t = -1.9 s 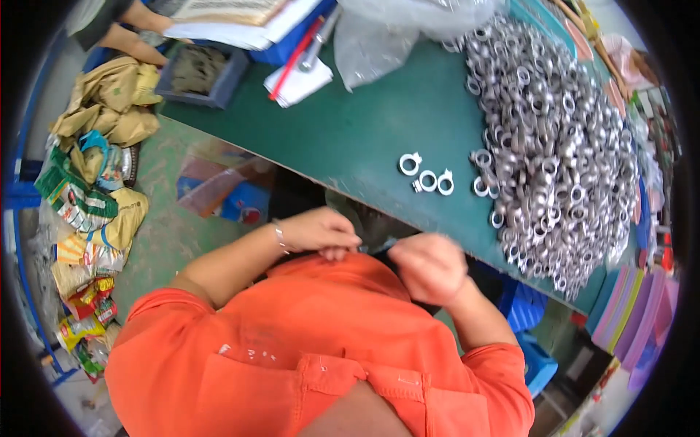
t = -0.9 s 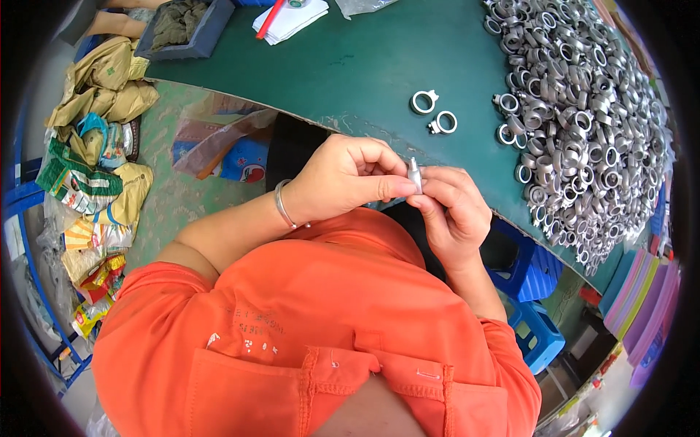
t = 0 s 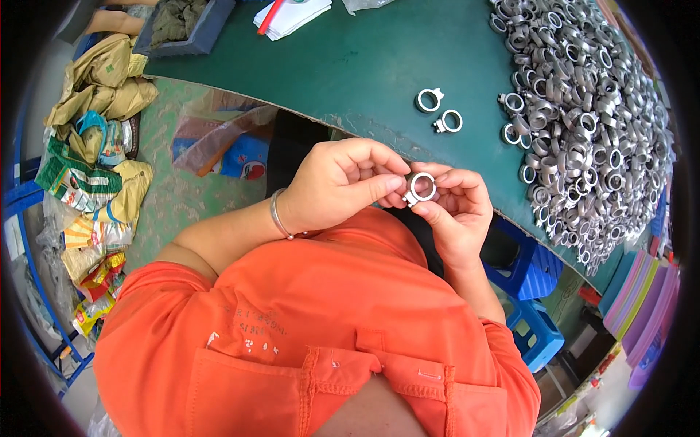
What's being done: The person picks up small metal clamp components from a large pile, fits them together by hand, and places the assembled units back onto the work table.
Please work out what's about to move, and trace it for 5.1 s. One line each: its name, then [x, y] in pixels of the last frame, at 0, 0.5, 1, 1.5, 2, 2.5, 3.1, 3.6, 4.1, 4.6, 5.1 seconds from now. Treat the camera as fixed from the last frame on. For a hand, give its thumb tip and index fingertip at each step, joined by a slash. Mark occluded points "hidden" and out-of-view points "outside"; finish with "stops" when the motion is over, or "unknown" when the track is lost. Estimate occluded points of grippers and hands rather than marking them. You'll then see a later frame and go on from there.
silver metal clamp ring: [450, 121] [450, 121] [458, 128] [413, 187] [413, 191] hidden hidden hidden hidden hidden hidden
silver metal clamp ring: [429, 101] [429, 101] [429, 101] [429, 101] [429, 101] [432, 105] [411, 157] hidden hidden hidden hidden
left hand: [395, 186]/[405, 170] [398, 199]/[406, 196] [385, 194]/[398, 169] [401, 195]/[408, 180] [395, 193]/[404, 176] [387, 173]/[394, 164] [399, 173]/[399, 165] [352, 159]/[352, 143] [477, 29]/outside [491, 26]/outside [436, 112]/[474, 78]
right hand: [418, 206]/[438, 181] [407, 207]/[421, 193] [453, 143]/[459, 132] [418, 193]/[414, 180] [412, 204]/[423, 184] [430, 122]/[432, 112] [424, 164]/[424, 149] [405, 218]/[392, 196] [503, 13]/[504, 2] [481, 39]/[487, 18] [454, 124]/[451, 91]

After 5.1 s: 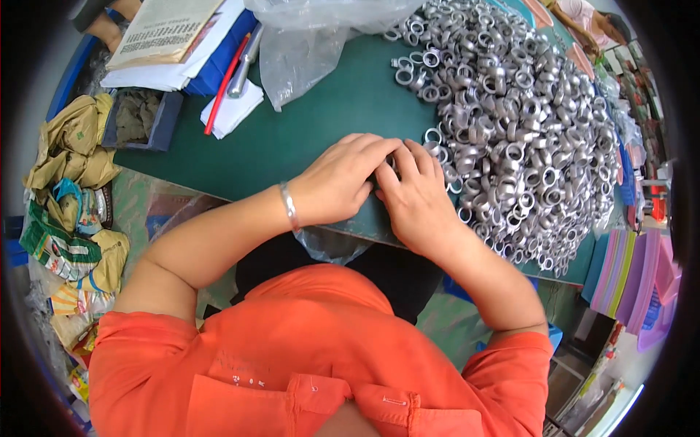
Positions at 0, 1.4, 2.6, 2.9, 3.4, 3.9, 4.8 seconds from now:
silver metal clamp ring: hidden [353, 181] [352, 241] [353, 246] [363, 236] hidden hidden
silver metal clamp ring: hidden hidden [361, 190] [361, 190] [361, 190] [361, 190] [359, 226]
left hand: [369, 179]/[398, 141] [355, 192]/[357, 185] [333, 226]/[343, 224] [335, 234]/[343, 230] [353, 241]/[359, 232] outside [350, 235]/[351, 228]
right hand: [386, 186]/[379, 157] [407, 354]/[402, 348] [344, 253]/[361, 228] [346, 256]/[360, 233] [366, 242]/[368, 232] [398, 217]/[399, 209] [383, 223]/[372, 213]

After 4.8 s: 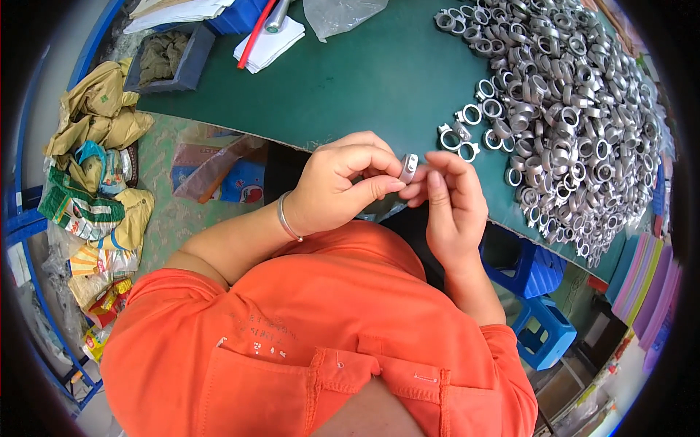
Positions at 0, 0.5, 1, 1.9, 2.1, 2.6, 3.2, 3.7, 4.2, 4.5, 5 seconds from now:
silver metal clamp ring: [409, 168] [416, 187] [404, 202] hidden hidden hidden hidden hidden hidden hidden hidden
silver metal clamp ring: [467, 152] [467, 152] [467, 152] [415, 192] [413, 200] hidden hidden hidden hidden hidden hidden
silver metal clamp ring: [462, 131] [462, 131] [462, 131] [462, 131] [462, 131] [462, 131] [417, 184] [418, 193] [402, 200] hidden hidden
silver metal clamp ring: [450, 139] [450, 139] [450, 139] [450, 139] [450, 139] [450, 139] [450, 139] [450, 139] [450, 139] [439, 155] [410, 193]
left hand: [396, 181]/[398, 174] [393, 193]/[397, 183] [377, 201]/[382, 197] [398, 207]/[405, 200] [396, 213]/[401, 207] [379, 194]/[377, 188] [399, 200]/[409, 185] [392, 193]/[400, 180] [379, 198]/[386, 188] [386, 190]/[393, 182] [392, 207]/[397, 201]
right hand: [432, 172]/[421, 160] [423, 197]/[435, 170] [409, 215]/[414, 202] [428, 196]/[429, 180] [418, 203]/[415, 181] [422, 208]/[424, 196] [413, 199]/[426, 185] [420, 211]/[447, 182] [406, 212]/[417, 198] [434, 173]/[444, 167] [426, 194]/[422, 185]

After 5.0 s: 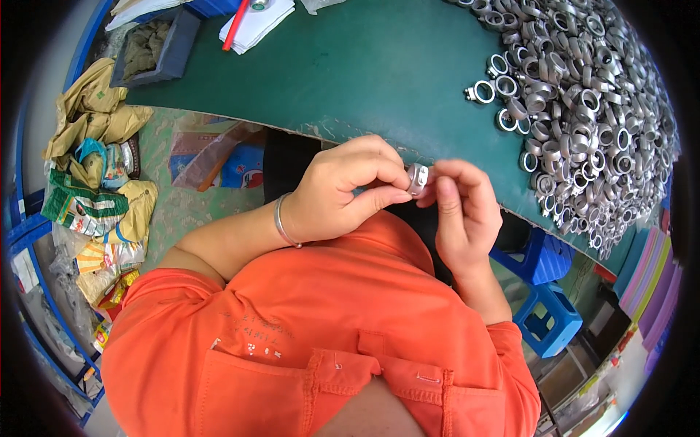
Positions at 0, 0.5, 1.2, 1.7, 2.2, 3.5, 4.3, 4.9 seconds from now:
silver metal clamp ring: [482, 92] [482, 92] [416, 164] [415, 179] hidden hidden hidden hidden
silver metal clamp ring: hidden hidden [523, 124] [523, 124] [523, 124] [523, 124] [423, 154] [418, 190]
left hand: [397, 193]/[402, 187] [380, 176]/[384, 172] [392, 161]/[405, 150] [393, 186]/[405, 162] [385, 186]/[397, 178] [376, 164]/[380, 159] [407, 165]/[410, 153] [376, 132]/[362, 125]
right hand: [434, 179]/[430, 169] [442, 185]/[434, 168] [417, 178]/[428, 158] [408, 190]/[428, 168] [479, 150]/[494, 127] [443, 181]/[443, 164] [423, 167]/[429, 161] [415, 208]/[430, 187]

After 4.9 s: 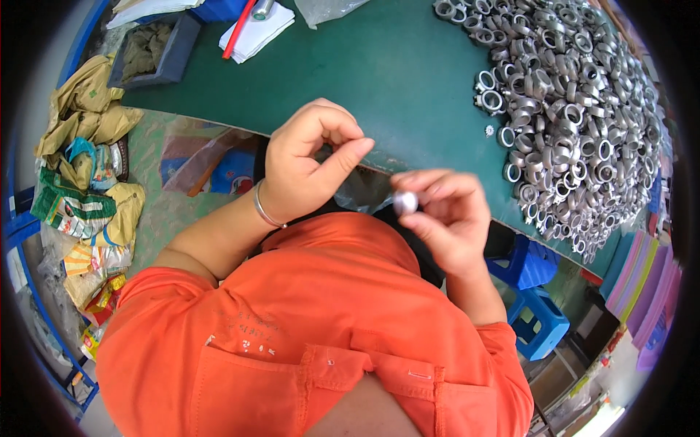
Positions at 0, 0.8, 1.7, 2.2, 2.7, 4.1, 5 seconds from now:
silver metal clamp ring: hidden hidden [427, 148] [427, 148] [427, 148] [406, 187] hidden
silver metal clamp ring: hidden hidden [403, 122] [403, 122] [403, 122] [403, 122] [389, 158]
left hand: [367, 147]/[354, 140] [376, 127]/[373, 119] [388, 152]/[397, 105] [392, 147]/[411, 127] [378, 133]/[390, 112] [383, 189]/[390, 180] [374, 176]/[376, 163]
right hand: [403, 219]/[417, 199] [425, 19]/[451, 19] [466, 144]/[479, 149] [420, 156]/[426, 120] [455, 165]/[459, 148] [401, 199]/[425, 170] [393, 174]/[400, 169]

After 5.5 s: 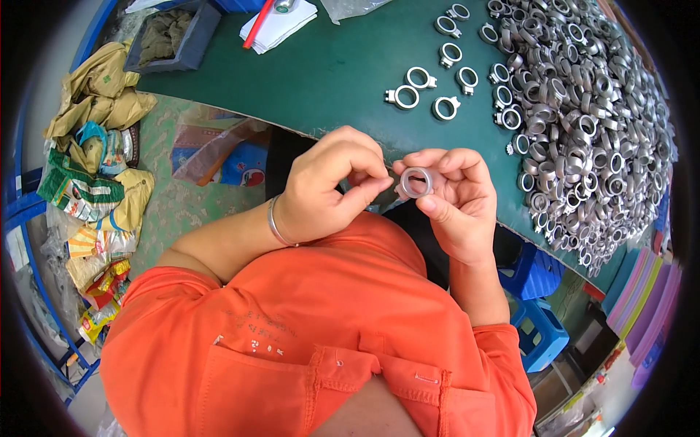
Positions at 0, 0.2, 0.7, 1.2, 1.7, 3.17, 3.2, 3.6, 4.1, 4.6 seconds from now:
silver metal clamp ring: [445, 107] [445, 107] [445, 107] [416, 156] [407, 183] hidden hidden hidden hidden hidden
silver metal clamp ring: [405, 96] [405, 96] [405, 96] [405, 96] [405, 96] [405, 96] [405, 96] [415, 96] [407, 157] hidden
left hand: [383, 180]/[383, 174] [386, 186]/[381, 173] [378, 182]/[376, 183] [401, 173]/[404, 164] [386, 181]/[390, 179] [363, 139]/[355, 133] [364, 140]/[358, 132] [368, 134]/[367, 127] [393, 174]/[393, 165] [375, 151]/[376, 144]
right hand: [420, 196]/[438, 162] [425, 201]/[450, 160] [417, 190]/[420, 180] [419, 172]/[427, 163] [412, 195]/[415, 183] [400, 222]/[394, 210] [402, 220]/[393, 206] [414, 110]/[420, 101] [427, 142]/[414, 131] [422, 194]/[413, 186]

